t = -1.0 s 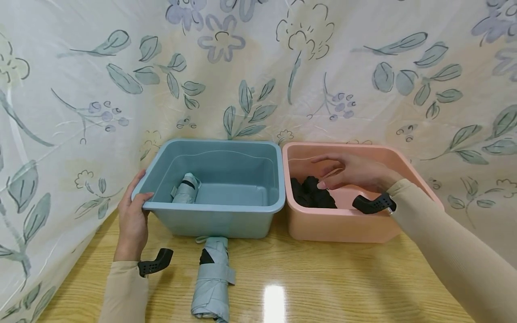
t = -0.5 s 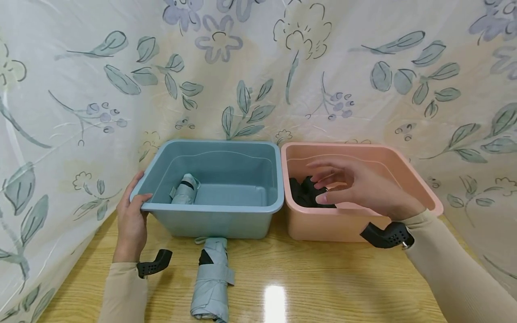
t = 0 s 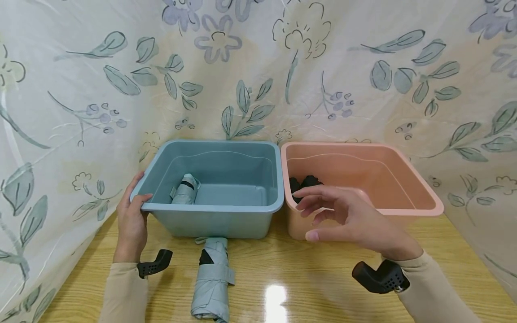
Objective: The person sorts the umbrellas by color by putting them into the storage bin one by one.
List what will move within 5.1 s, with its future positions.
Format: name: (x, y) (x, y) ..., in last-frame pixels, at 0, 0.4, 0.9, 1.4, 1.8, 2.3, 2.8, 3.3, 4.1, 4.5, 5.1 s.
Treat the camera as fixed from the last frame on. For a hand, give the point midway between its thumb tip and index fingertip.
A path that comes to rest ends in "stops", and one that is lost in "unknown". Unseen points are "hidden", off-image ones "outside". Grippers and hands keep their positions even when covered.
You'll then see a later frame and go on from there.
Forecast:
light blue folded umbrella: (212, 279) (212, 279) (212, 279) (212, 279) (210, 280) (214, 279) (213, 282) (215, 290) (209, 240) (204, 183) (201, 169)
right hand: (303, 215) (274, 243) (238, 259) (215, 264) (203, 268) (204, 272) (202, 277) (203, 284) (198, 232) (197, 169) (195, 153)

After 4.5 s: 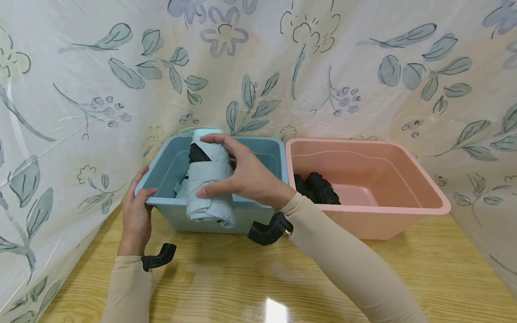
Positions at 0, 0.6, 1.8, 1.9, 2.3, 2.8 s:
light blue folded umbrella: (209, 178) (206, 164) (206, 192) stops
right hand: (202, 164) (199, 148) (197, 181) (197, 181) (195, 177) unknown

